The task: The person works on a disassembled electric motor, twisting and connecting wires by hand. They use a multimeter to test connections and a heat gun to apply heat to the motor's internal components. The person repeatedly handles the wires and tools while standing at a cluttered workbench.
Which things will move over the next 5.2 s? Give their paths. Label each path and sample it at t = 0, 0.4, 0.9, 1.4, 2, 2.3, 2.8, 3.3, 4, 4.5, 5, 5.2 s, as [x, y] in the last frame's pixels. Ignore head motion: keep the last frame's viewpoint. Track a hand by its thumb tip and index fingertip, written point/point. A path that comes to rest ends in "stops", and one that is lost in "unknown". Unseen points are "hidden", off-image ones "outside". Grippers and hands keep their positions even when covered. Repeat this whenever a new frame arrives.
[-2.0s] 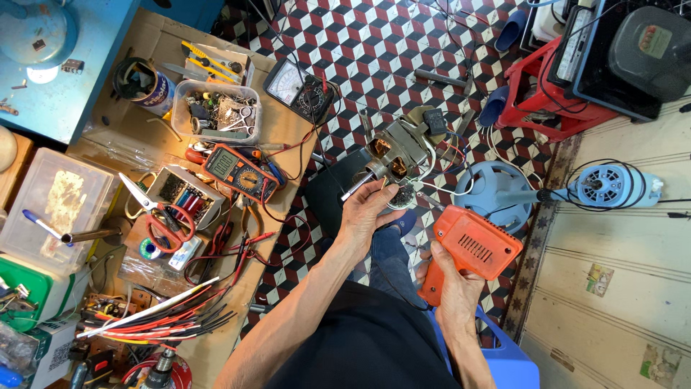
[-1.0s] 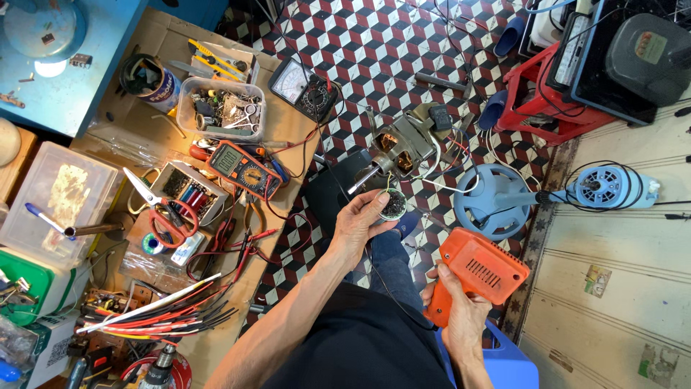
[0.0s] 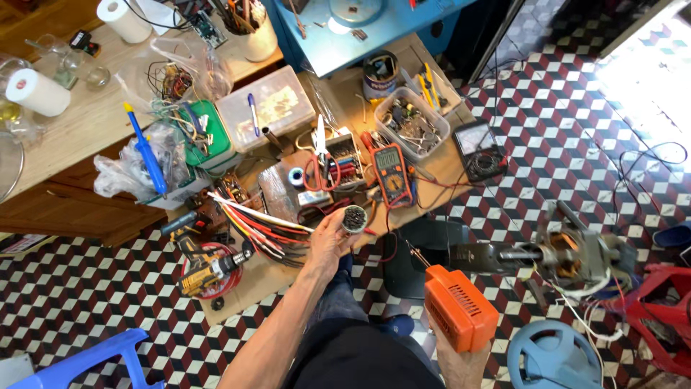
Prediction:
orange soldering gun: [459, 307] [429, 242] [411, 200] [412, 153] [433, 146] stops
small round flux tin: [354, 218] [378, 138] [344, 76] [322, 64] [354, 77] stops
bundle of white and colored motor wires: [567, 294] [567, 294] [567, 294] [567, 294] [567, 294] [567, 294] [559, 307] [547, 303] [542, 302] [545, 304] [552, 309] [554, 310]
left hand: [339, 213]/[349, 210] [368, 130]/[373, 132] [334, 72]/[339, 76] [311, 67]/[309, 66] [409, 219]/[407, 242] [495, 302]/[488, 314] [559, 307]/[550, 307] [552, 301]/[537, 302] [552, 299]/[543, 302] [554, 295]/[553, 300] [561, 305]/[557, 306] [566, 305]/[559, 308]
right hand: [429, 306]/[444, 285] [402, 240]/[425, 228] [397, 199]/[425, 188] [411, 162]/[427, 144] [396, 267]/[404, 252] [539, 358]/[527, 355] [608, 336]/[593, 329] [606, 323]/[593, 318] [579, 325]/[573, 316] [575, 324]/[571, 318] [591, 329]/[582, 326] [592, 328]/[584, 326]

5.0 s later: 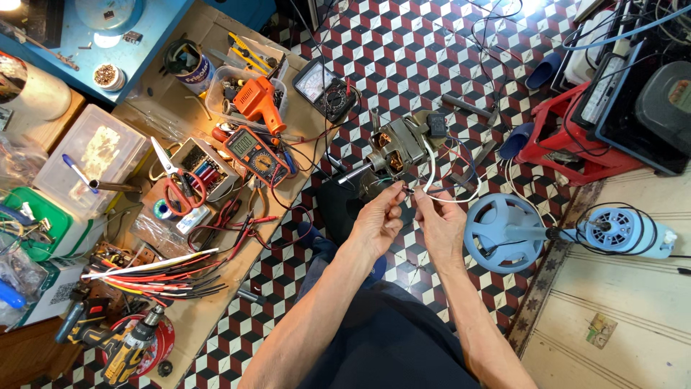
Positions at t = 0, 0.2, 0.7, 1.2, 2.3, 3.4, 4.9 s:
left hand: [397, 186]/[399, 189] [401, 183]/[401, 189] [410, 186]/[408, 190] [408, 179]/[407, 184] [413, 181]/[412, 184] [415, 191]/[420, 179] [417, 193]/[420, 197]
right hand: [420, 193]/[416, 194] [421, 191]/[419, 193] [425, 191]/[422, 190] [426, 192]/[424, 192] [442, 185]/[427, 190] [436, 186]/[431, 182] [434, 195]/[428, 191]

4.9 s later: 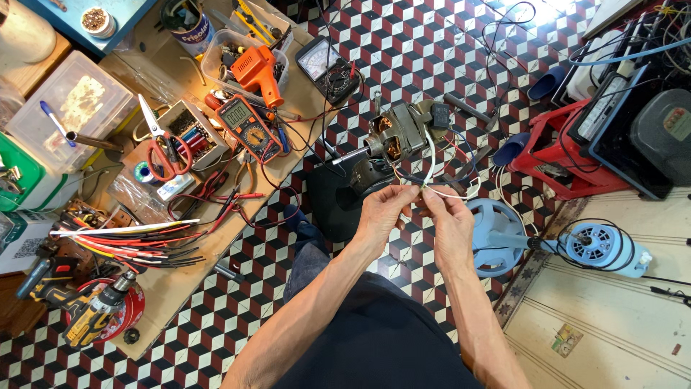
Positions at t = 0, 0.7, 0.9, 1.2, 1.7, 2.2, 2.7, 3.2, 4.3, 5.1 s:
bundle of white and colored motor wires: [422, 185] [423, 188] [423, 188] [423, 187] [425, 187] [433, 187] [440, 186] [432, 184] [167, 205] hidden
left hand: [414, 190]/[416, 195] [409, 187]/[410, 188] [410, 194]/[411, 194] [379, 178]/[383, 181] [394, 180]/[394, 180] [392, 179]/[390, 181] [393, 180]/[394, 184] [393, 185]/[391, 186] [302, 183]/[310, 187] [11, 132]/[15, 137]
right hand: [430, 193]/[424, 190] [430, 193]/[423, 193] [429, 194]/[425, 194] [428, 198]/[425, 194] [429, 195]/[423, 195] [432, 195]/[425, 194] [437, 194]/[430, 195] [433, 204]/[427, 202] [206, 252]/[178, 253] [99, 159]/[111, 171]

